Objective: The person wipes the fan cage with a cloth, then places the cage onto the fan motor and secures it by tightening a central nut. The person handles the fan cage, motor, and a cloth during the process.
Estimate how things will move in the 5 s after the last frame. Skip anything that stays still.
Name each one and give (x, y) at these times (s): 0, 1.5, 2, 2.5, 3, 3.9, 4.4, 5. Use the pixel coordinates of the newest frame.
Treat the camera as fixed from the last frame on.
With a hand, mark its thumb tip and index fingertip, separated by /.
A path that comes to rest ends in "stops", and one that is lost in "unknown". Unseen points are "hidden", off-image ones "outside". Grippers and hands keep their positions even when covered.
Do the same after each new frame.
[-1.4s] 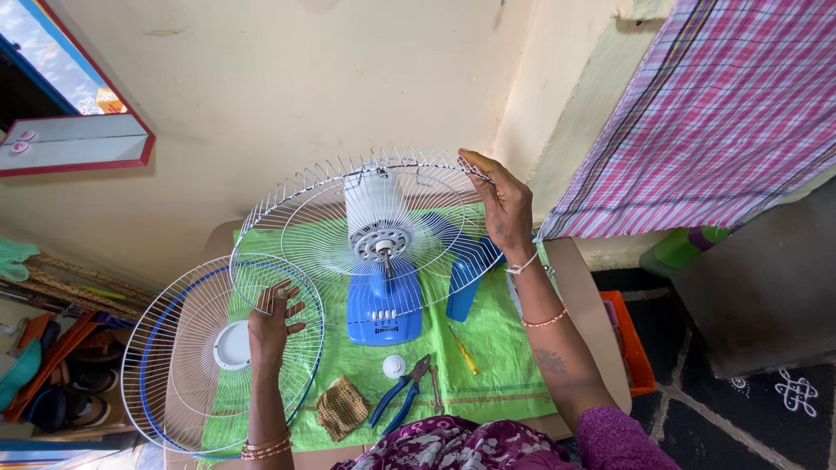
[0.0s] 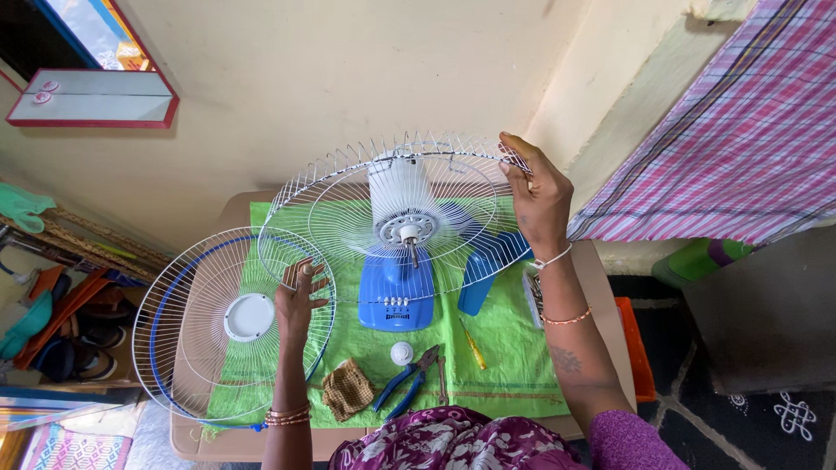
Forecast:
left hand: (307, 266)/(307, 261) (393, 235)/(395, 218) (393, 234)/(396, 216) (393, 235)/(395, 218) (393, 234)/(394, 218) (388, 231)/(391, 216) stops
right hand: (504, 164)/(507, 134) (411, 265)/(422, 253) (400, 256)/(415, 259) (399, 252)/(410, 264) (395, 255)/(410, 257) (395, 245)/(403, 261) (389, 245)/(405, 230) (388, 235)/(406, 215)

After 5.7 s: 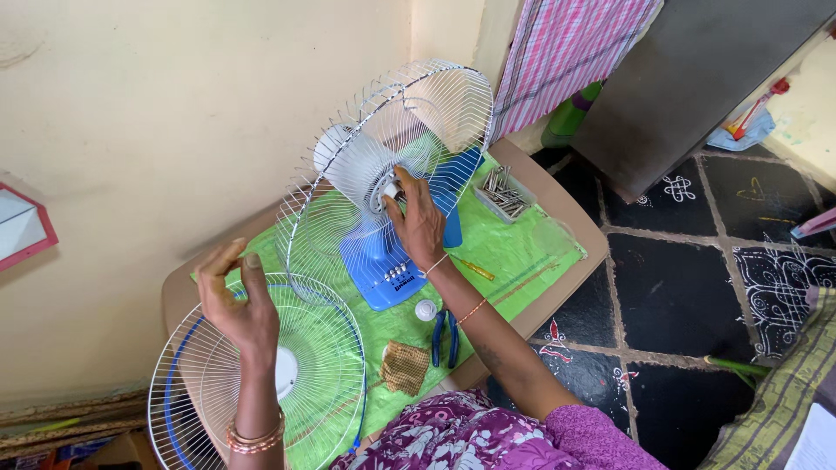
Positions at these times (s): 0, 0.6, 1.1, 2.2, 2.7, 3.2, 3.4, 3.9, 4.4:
white plastic dome cap: (426, 309) (426, 309) (426, 309) (426, 309) (421, 310) (422, 302) (428, 285) (404, 313) (408, 311)
left hand: (256, 256)/(240, 247) (387, 238)/(386, 204) (380, 210)/(390, 185) (388, 201)/(395, 185) (386, 197)/(391, 181) (391, 197)/(390, 182) (393, 199)/(392, 186) stops
right hand: (385, 199)/(400, 164) (389, 201)/(402, 167) (397, 203)/(405, 166) (406, 213)/(416, 219) (421, 317)/(415, 301) (426, 308)/(420, 295) (429, 291)/(425, 276) (411, 322)/(408, 312) (415, 363)/(411, 349)

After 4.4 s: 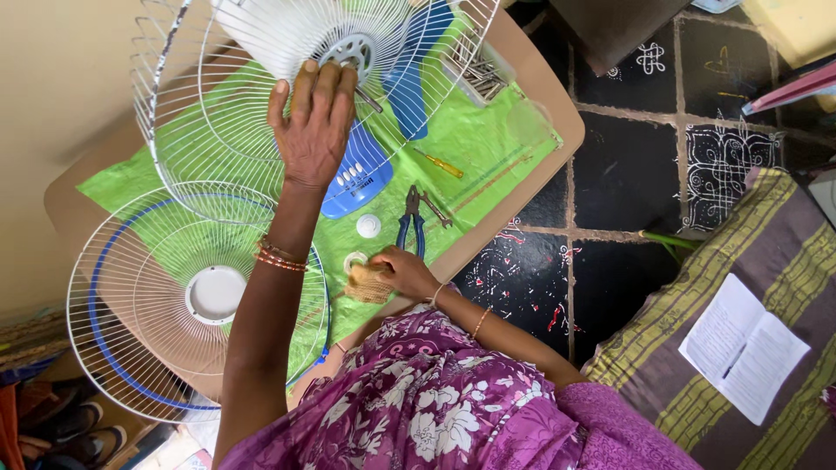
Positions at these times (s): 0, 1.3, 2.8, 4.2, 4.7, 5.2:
white wire rear fan cage: (332, 57) (346, 37) (345, 49) stops
white plastic ring nut: (354, 262) (406, 99) (371, 83) (354, 76) stops
brown checked cloth: (370, 281) (358, 310) stops
left hand: (338, 86)/(346, 67) (350, 81)/(353, 56) (347, 80)/(322, 42) stops
right hand: (377, 278)/(373, 262) (415, 118)/(420, 82) (352, 103)/(379, 44) (343, 100)/(365, 50) (348, 103)/(357, 60) (341, 99)/(371, 47)

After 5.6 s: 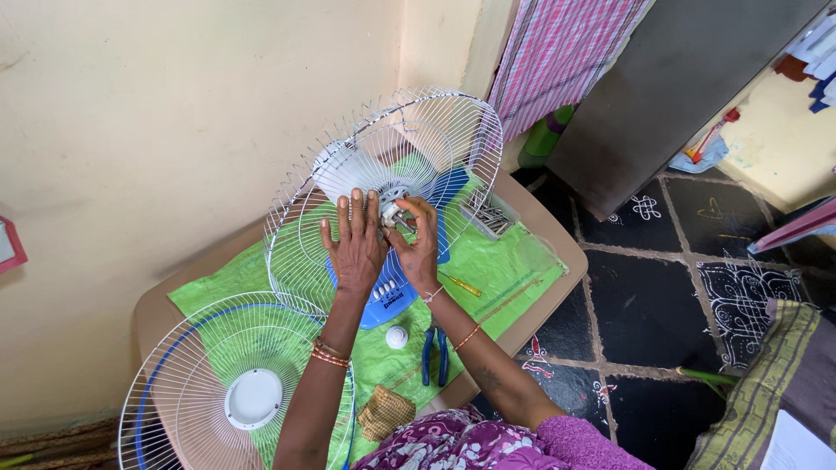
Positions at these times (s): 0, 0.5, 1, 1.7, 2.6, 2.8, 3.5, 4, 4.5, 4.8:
right hand: (385, 230)/(399, 202) (384, 229)/(401, 200) (382, 227)/(400, 201) (386, 224)/(405, 205) (396, 231)/(387, 214) (389, 229)/(394, 206) (391, 229)/(399, 200) (385, 234)/(403, 228) (394, 240)/(404, 221) (398, 240)/(405, 217)

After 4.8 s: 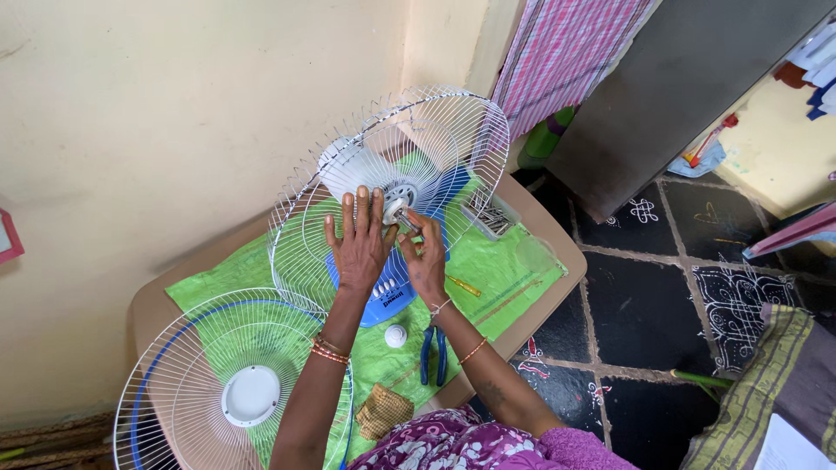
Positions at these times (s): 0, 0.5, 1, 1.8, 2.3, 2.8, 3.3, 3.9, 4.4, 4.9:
left hand: (395, 224)/(377, 193) (396, 224)/(378, 193) (393, 225)/(377, 193) (380, 223)/(377, 194) (391, 224)/(377, 194) (390, 225)/(378, 194) (393, 223)/(375, 194) (377, 222)/(375, 193) (391, 225)/(377, 192) (379, 220)/(376, 190)
right hand: (401, 237)/(408, 215) (404, 234)/(411, 208) (398, 229)/(407, 201) (389, 225)/(408, 194) (391, 217)/(408, 198) (389, 222)/(412, 204) (389, 216)/(413, 209) (390, 231)/(400, 200) (386, 213)/(410, 214) (392, 230)/(400, 200)

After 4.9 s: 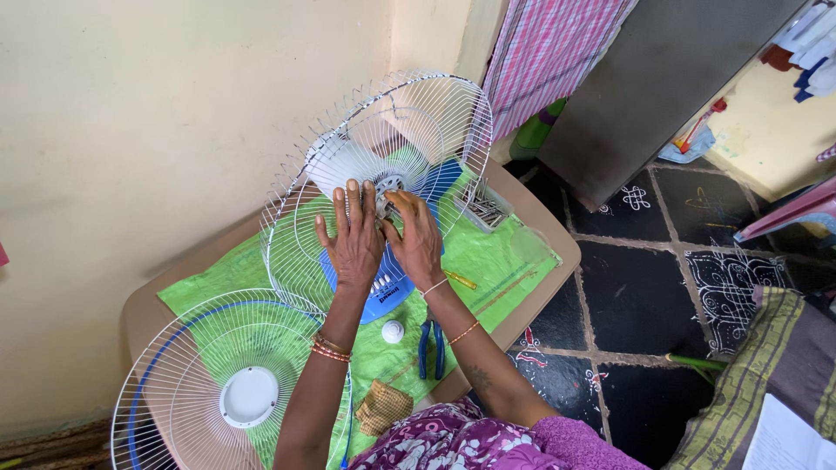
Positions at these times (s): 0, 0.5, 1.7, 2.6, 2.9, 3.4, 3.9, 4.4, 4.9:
white wire rear fan cage: (379, 187) (377, 185) (376, 186) (378, 188) (377, 185) (375, 186) (369, 194) (369, 194) (363, 198)
left hand: (371, 214)/(366, 183) (371, 214)/(364, 184) (376, 220)/(365, 187) (386, 218)/(365, 187) (382, 217)/(363, 187) (375, 231)/(361, 201) (376, 268)/(365, 237) (392, 295)/(384, 295) (357, 291)/(348, 286)
right hand: (384, 223)/(391, 192) (377, 215)/(397, 199) (385, 218)/(392, 195) (388, 194)/(411, 188) (400, 196)/(404, 191) (406, 219)/(408, 197) (407, 226)/(411, 200) (481, 174)/(482, 167) (410, 202)/(399, 192)

